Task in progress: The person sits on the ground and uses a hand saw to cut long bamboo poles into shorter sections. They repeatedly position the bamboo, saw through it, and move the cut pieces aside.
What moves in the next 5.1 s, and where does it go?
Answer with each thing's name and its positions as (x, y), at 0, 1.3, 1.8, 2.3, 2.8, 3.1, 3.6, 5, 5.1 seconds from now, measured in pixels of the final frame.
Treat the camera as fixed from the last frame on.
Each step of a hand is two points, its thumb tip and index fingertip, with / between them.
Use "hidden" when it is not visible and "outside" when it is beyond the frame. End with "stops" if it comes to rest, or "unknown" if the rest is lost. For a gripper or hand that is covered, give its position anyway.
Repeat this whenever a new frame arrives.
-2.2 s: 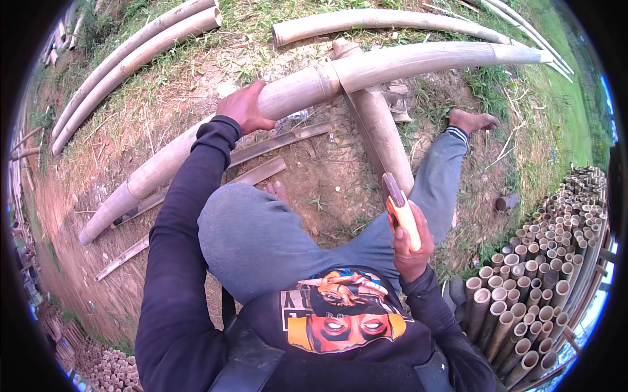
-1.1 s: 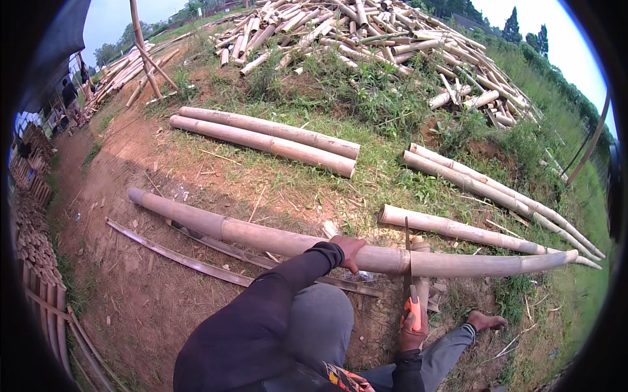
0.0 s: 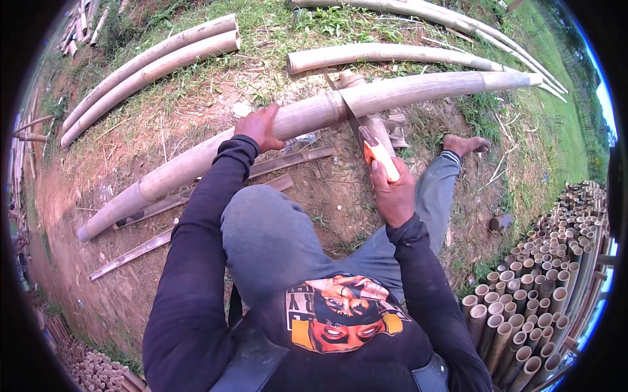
hand saw with orange handle: (359, 131) (351, 110) (348, 107) (349, 114) (349, 110) (370, 162) (381, 175) (361, 159) (365, 170)
thick bamboo section with green patch: (451, 83) (446, 85) (446, 84) (446, 85) (444, 85) (440, 86) (453, 86) (433, 92) (430, 92)
right hand: (374, 167)/(377, 167) (367, 147)/(368, 148) (361, 147)/(364, 147) (363, 158)/(367, 159) (361, 151)/(364, 153) (387, 211)/(388, 208) (396, 212)/(394, 202) (373, 208)/(375, 207) (375, 212)/(379, 209)

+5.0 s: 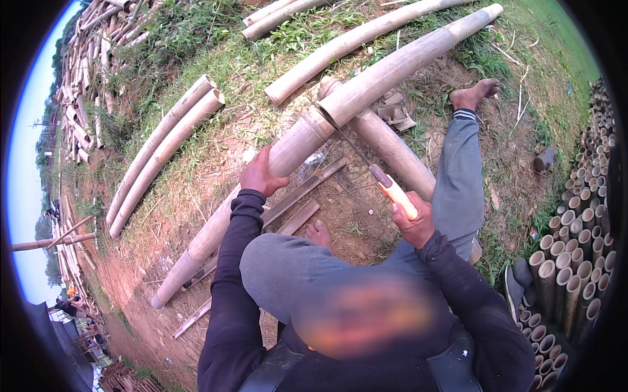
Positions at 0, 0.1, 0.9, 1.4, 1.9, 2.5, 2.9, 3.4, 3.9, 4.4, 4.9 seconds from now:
hand saw with orange handle: (367, 162) (373, 172) (355, 154) (342, 161) (342, 161) (342, 161) (342, 161) (359, 173) stops
thick bamboo section: (228, 214) (227, 213) (227, 212) (247, 241) (241, 259) (224, 243) (156, 181) stops
thick bamboo section with green patch: (412, 57) (410, 59) (410, 59) (410, 59) (410, 59) (410, 59) (410, 59) (410, 59) (433, 44) (258, 150) (248, 194)
left hand: (285, 179)/(268, 146) (286, 179)/(269, 147) (286, 179)/(267, 147) (315, 217)/(305, 183) (219, 270)/(221, 285) (198, 251)/(206, 247) (185, 223)/(178, 219) (289, 173)/(278, 142) (352, 117)/(344, 72) (126, 299)/(102, 272) (175, 266)/(188, 261)
right hand: (393, 207)/(396, 204) (395, 211)/(399, 207) (374, 184)/(381, 183) (377, 186)/(383, 168) (393, 174)/(388, 181) (370, 161)/(364, 169) (268, 184)/(264, 174) (379, 225)/(380, 218) (370, 217)/(369, 211) (408, 66)/(376, 72) (272, 167)/(279, 172)

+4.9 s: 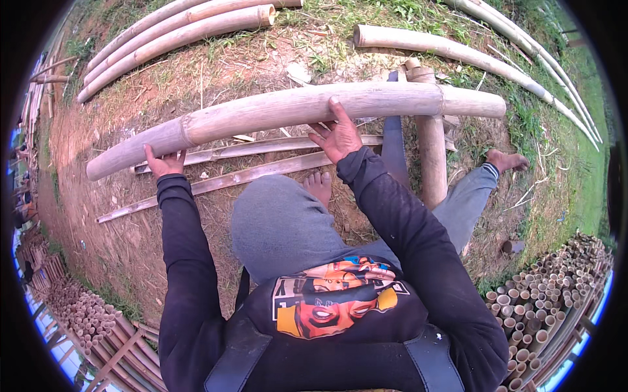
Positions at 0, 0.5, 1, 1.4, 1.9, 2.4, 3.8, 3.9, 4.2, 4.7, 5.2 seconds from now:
thick bamboo section with green patch: (285, 108) (266, 107) (266, 107) (283, 106) (345, 103) (345, 103) (250, 102) (218, 73) (153, 74) stops
long split bamboo strip: (216, 182) (207, 185) (224, 162) (256, 109) (351, 88) (345, 85) (202, 180) stops
left hand: (143, 144)/(158, 143) (248, 176)/(250, 168) (249, 160)/(243, 139) (293, 116)/(280, 100) (316, 102)/(310, 82) (304, 98)/(301, 80) (198, 104)/(209, 107) (147, 96)/(159, 95) (189, 120)/(174, 110) (218, 200)/(238, 180) (250, 218)/(239, 189)
right hand: (333, 98)/(325, 106) (318, 165)/(318, 146) (430, 123)/(428, 112) (472, 124)/(472, 100) (472, 108)/(475, 88) (477, 185)/(488, 186) (492, 105)/(486, 103) (445, 78)/(437, 73) (330, 89)/(330, 69) (365, 194)/(366, 174) (357, 167)/(359, 148)

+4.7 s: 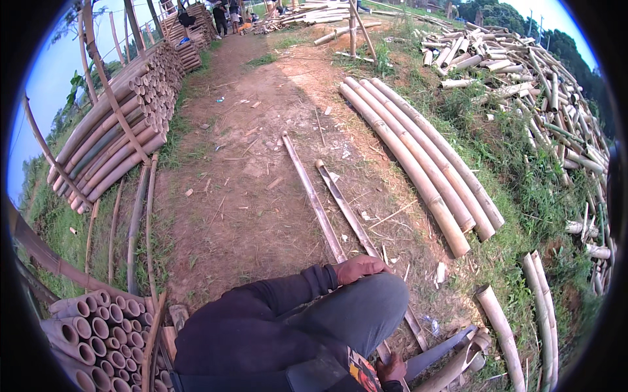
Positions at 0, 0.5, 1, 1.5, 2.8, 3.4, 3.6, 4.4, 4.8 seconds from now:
left hand: (381, 268)/(389, 275) (396, 297)/(404, 282) (402, 310)/(413, 292) (382, 293)/(393, 276) (390, 291)/(398, 279) (390, 290)/(397, 279) (389, 290)/(396, 277) (385, 293)/(396, 278) (390, 290)/(399, 276)
right hand: (377, 362)/(391, 354) (403, 344)/(417, 338) (424, 389)/(434, 388) (446, 385)/(454, 383) outside outside outside outside outside

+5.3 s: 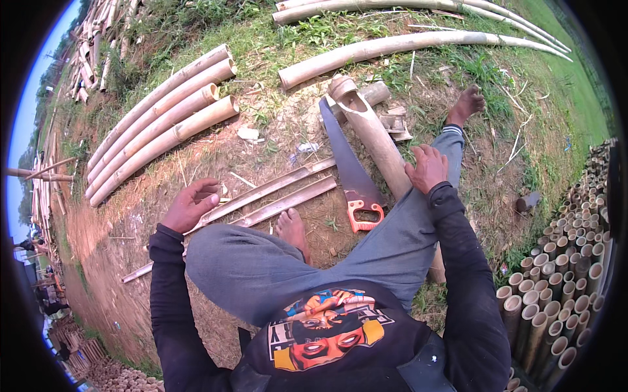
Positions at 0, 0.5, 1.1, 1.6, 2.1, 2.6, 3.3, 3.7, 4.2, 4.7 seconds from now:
long split bamboo strip: (235, 223) (235, 223) (235, 223) (235, 223) (235, 223) (235, 223) (235, 223) (235, 223) (220, 240) (181, 217)
long tapering bamboo pole: (442, 38) (418, 33) (397, 45) (410, 44) (414, 56) (405, 107) (351, 120) (303, 122) (299, 108) (299, 108)
short notched bamboo log: (388, 159) (388, 159) (376, 147) (375, 151) (370, 126) (374, 139) stops
left hand: (217, 198)/(218, 183) (279, 106)/(274, 76) (282, 98)/(276, 75) (284, 94)/(282, 80) (289, 98)/(292, 89) (202, 184)/(216, 170) (129, 223)/(136, 212) (175, 217)/(174, 218) (232, 239)/(232, 230) (217, 201)/(215, 196)
right hand: (408, 165)/(414, 148) (377, 167)/(395, 144) (376, 170)/(394, 144) (375, 177)/(397, 148) (362, 133)/(387, 113) (386, 89)/(368, 91) (292, 105)/(285, 113) (225, 132)/(233, 140) (326, 203)/(323, 188) (330, 169)/(321, 150)

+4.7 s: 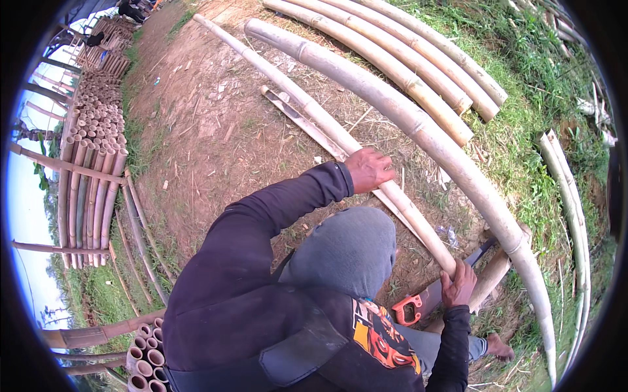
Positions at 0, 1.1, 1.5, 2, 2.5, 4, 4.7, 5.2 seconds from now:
hand saw with orange handle: (432, 294) (432, 294) (432, 294) (435, 276) (450, 294) (530, 308) (514, 340) (507, 336)
long split bamboo strip: (339, 135) (431, 133) (434, 137) (480, 184) (494, 201) (505, 213) (408, 206) (402, 246)
long tapering bamboo pole: (451, 157) (451, 157) (451, 157) (451, 157) (451, 157) (451, 157) (451, 157) (504, 225)
left hand: (380, 178)/(385, 175) (486, 230)/(495, 218) (492, 223)/(494, 211) (489, 216)/(496, 205) (488, 206)/(496, 196) (485, 199)/(499, 191) (375, 183)/(401, 176) (472, 215)/(509, 204)
right hand: (444, 273)/(457, 258) (525, 295)/(537, 279) (526, 286)/(537, 271) (391, 315)/(391, 314) (408, 334)/(415, 329) (508, 339)/(504, 333) (485, 368)/(483, 362) (470, 372)/(468, 363)

